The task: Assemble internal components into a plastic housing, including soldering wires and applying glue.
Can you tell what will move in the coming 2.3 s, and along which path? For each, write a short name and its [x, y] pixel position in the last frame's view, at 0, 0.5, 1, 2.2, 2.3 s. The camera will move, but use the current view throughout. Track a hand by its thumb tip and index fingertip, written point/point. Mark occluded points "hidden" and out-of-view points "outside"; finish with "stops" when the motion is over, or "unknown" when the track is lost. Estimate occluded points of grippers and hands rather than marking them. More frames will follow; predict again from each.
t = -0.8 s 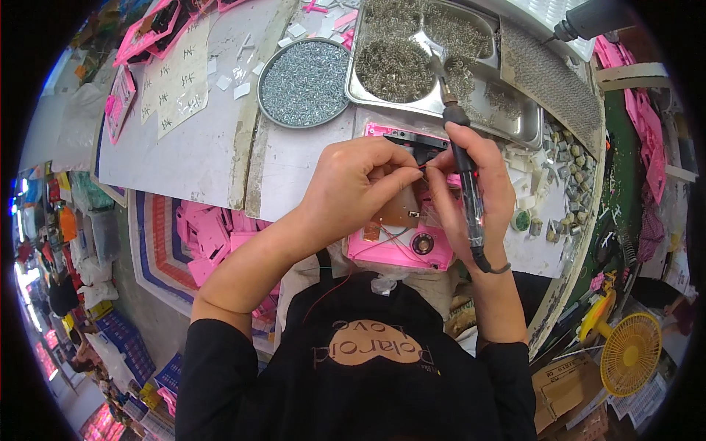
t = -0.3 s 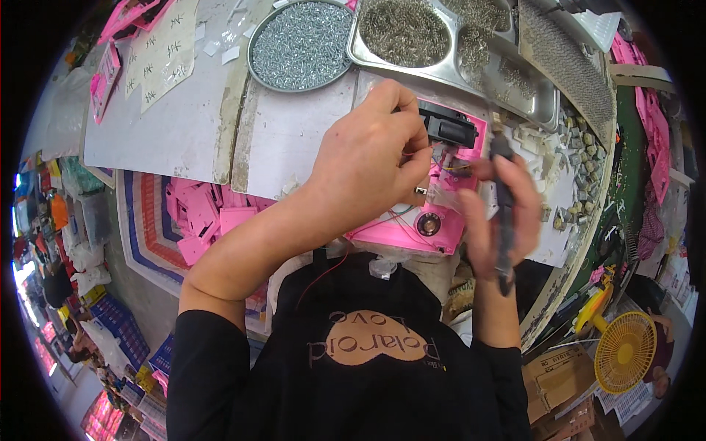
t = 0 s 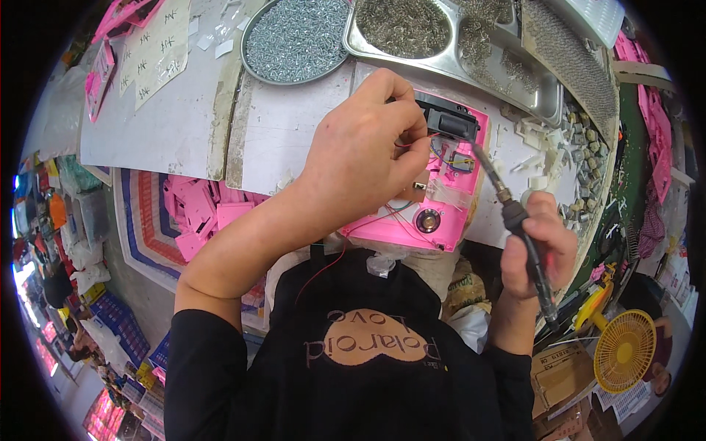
black-handled soldering iron: [520, 226] [498, 221] [502, 223] [503, 215] [503, 215]
right hand: [503, 235]/[531, 221] [475, 222]/[499, 211] [484, 224]/[506, 211] [483, 214]/[503, 198] [483, 216]/[503, 199]

